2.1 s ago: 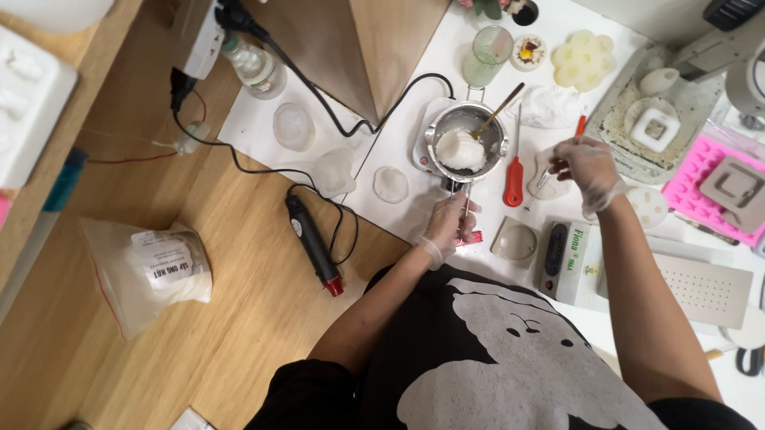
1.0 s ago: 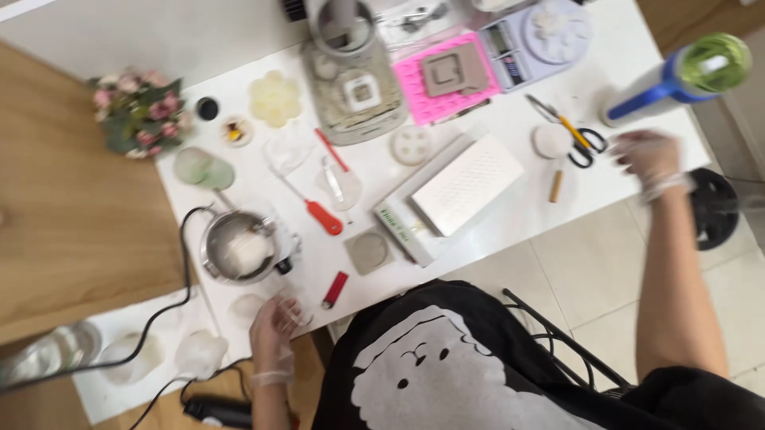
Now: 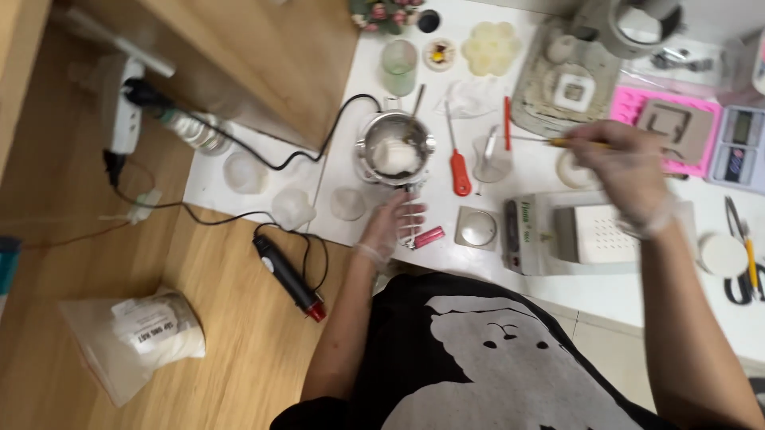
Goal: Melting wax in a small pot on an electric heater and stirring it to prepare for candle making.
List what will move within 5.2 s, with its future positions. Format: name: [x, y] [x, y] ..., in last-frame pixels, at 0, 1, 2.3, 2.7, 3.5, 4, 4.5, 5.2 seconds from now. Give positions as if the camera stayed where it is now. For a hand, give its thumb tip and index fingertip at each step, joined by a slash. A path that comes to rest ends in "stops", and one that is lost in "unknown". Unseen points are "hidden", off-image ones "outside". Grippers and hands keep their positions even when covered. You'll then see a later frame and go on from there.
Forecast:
small steel melting pot with wire handle: [394, 148] [392, 136] stops
wooden-handled metal pick: [567, 142] [430, 127] [429, 145] [440, 142] [427, 133] [432, 134] [432, 120] [425, 132]
right hand: [574, 146]/[569, 136] [430, 123]/[434, 120] [431, 146]/[437, 145] [446, 141]/[448, 142] [430, 128]/[434, 128] [434, 130]/[441, 130] [429, 118]/[432, 119] [422, 126]/[428, 129]

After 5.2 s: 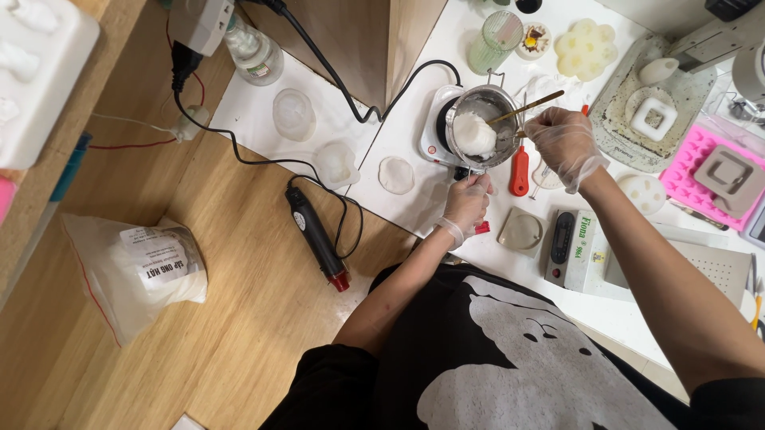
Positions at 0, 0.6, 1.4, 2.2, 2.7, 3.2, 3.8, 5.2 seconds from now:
wooden-handled metal pick: [525, 134] [538, 129] [530, 131] [605, 104] [507, 80] [539, 103] [527, 137] [592, 134]
long gold spoon: [526, 107] [526, 107] [526, 107] [526, 107] [526, 107] [467, 106] [463, 99] [463, 99]
left hand: [487, 176]/[489, 193] [487, 175]/[490, 192] [486, 175]/[488, 190] [481, 178]/[459, 177] [444, 157]/[432, 135] [505, 141]/[506, 135] [500, 135]/[496, 138] [485, 140]/[483, 127]
right hand: [526, 126]/[529, 132] [546, 122]/[548, 126] [537, 124]/[537, 132] [604, 94]/[599, 98] [506, 89]/[500, 85] [528, 112]/[527, 108] [512, 147]/[514, 152] [609, 105]/[579, 125]

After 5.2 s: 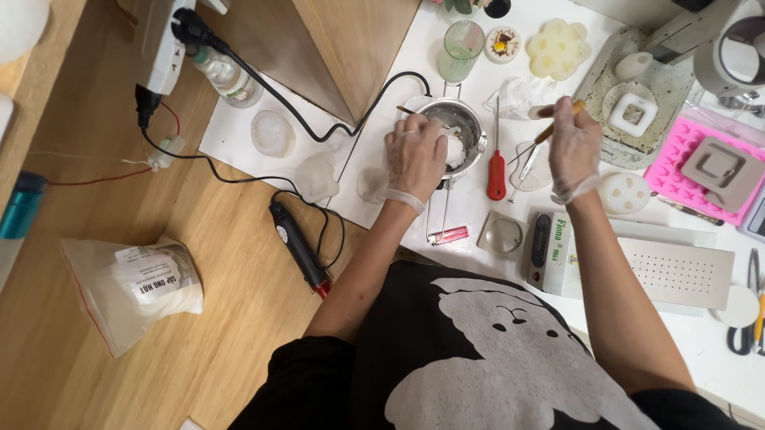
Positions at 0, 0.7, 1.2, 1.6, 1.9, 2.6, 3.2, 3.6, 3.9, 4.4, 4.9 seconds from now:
wooden-handled metal pick: [551, 129] [523, 141] [516, 139] [521, 133] [514, 130] [512, 115] [519, 114] [514, 118] [513, 123] [509, 106] [503, 111]
left hand: [446, 142]/[443, 130] [472, 166]/[453, 123] [472, 165]/[455, 123] [457, 155]/[452, 123] stops
right hand: [562, 100]/[538, 121] [508, 138]/[508, 134] [501, 136]/[506, 132] [504, 131]/[506, 127] [498, 128]/[504, 126] [494, 115]/[503, 116] [504, 114]/[509, 120] [500, 121]/[507, 120] [499, 124]/[505, 121] [493, 111]/[497, 108] [489, 116]/[496, 111]

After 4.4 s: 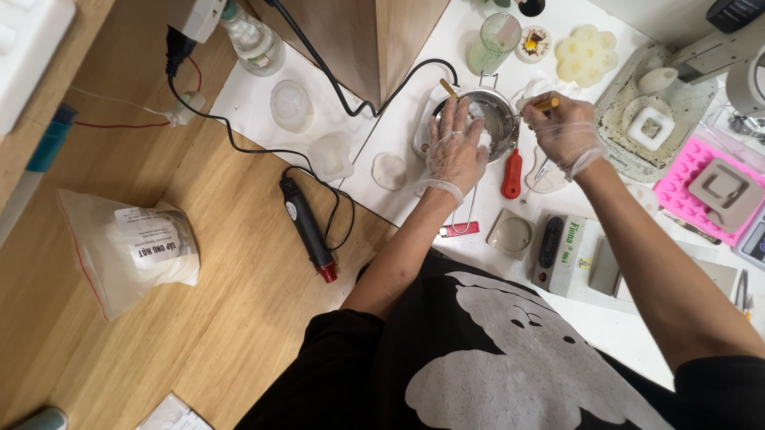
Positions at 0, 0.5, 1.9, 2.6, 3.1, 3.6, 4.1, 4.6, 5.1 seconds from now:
wooden-handled metal pick: [543, 106] [536, 111] [547, 115] [571, 124] [552, 117] [549, 109] [551, 102] [555, 91] [559, 96]
left hand: [481, 151]/[479, 122] [480, 151]/[478, 123] [514, 140]/[517, 118] [494, 153]/[496, 127] [497, 170]/[485, 112] stops
right hand: [527, 109]/[530, 107] [521, 113]/[528, 111] [529, 122]/[533, 116] [558, 118]/[560, 123] [538, 117]/[544, 122] [534, 113]/[541, 119] [536, 105]/[548, 112] [542, 94]/[549, 101] [543, 94]/[548, 103]

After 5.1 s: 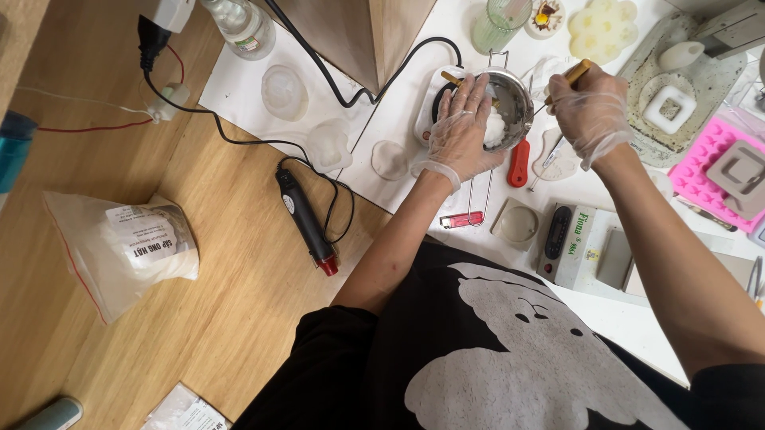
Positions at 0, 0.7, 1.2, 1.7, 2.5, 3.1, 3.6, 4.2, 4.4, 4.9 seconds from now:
wooden-handled metal pick: [570, 78] [563, 76] [556, 84] [557, 76] [555, 88] [551, 82] [551, 85] [558, 99] [561, 105] [546, 106]
right hand: [552, 76]/[557, 86] [548, 77]/[557, 86] [543, 86]/[551, 95] [544, 86]/[544, 95] [541, 93]/[542, 106] [536, 93]/[535, 105] [540, 94]/[539, 101] [544, 101]/[544, 116] [548, 105]/[543, 120] [535, 110]/[533, 117]

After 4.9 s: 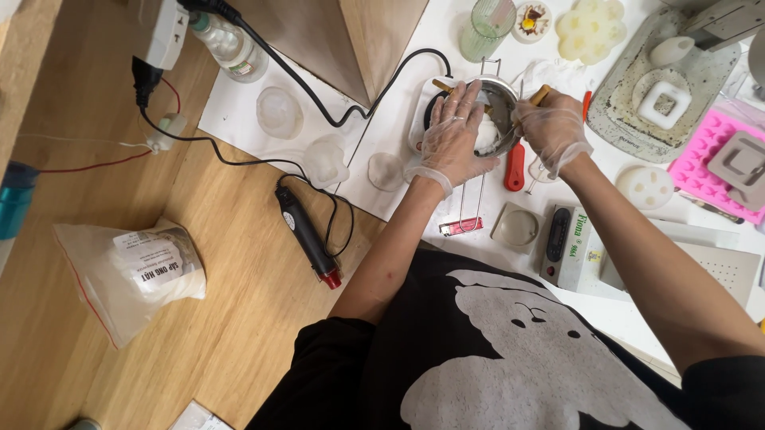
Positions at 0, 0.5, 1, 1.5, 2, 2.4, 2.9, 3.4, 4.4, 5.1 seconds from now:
small steel melting pot with wire handle: [480, 117] [480, 120] [481, 123] [480, 124] [481, 125] [482, 125] [481, 126] [481, 126] [481, 138] [481, 140]
wooden-handled metal pick: [535, 99] [534, 113] [534, 124] [539, 123] [543, 126] [544, 128] [556, 116] [556, 135] [547, 154] [541, 150]
left hand: [493, 165]/[479, 106] [492, 168]/[479, 111] [492, 171]/[481, 113] [490, 173]/[480, 116] [490, 174]/[479, 115] [491, 175]/[479, 116] [484, 175]/[479, 125] [449, 171]/[439, 191] [486, 192]/[491, 203] [486, 191]/[489, 203]
right hand: [525, 104]/[524, 112] [520, 111]/[524, 118] [516, 126]/[516, 132] [528, 124]/[527, 127] [530, 124]/[529, 130] [525, 125]/[526, 131] [543, 112]/[543, 118] [543, 127]/[539, 133] [533, 148]/[532, 152] [531, 145]/[528, 151]

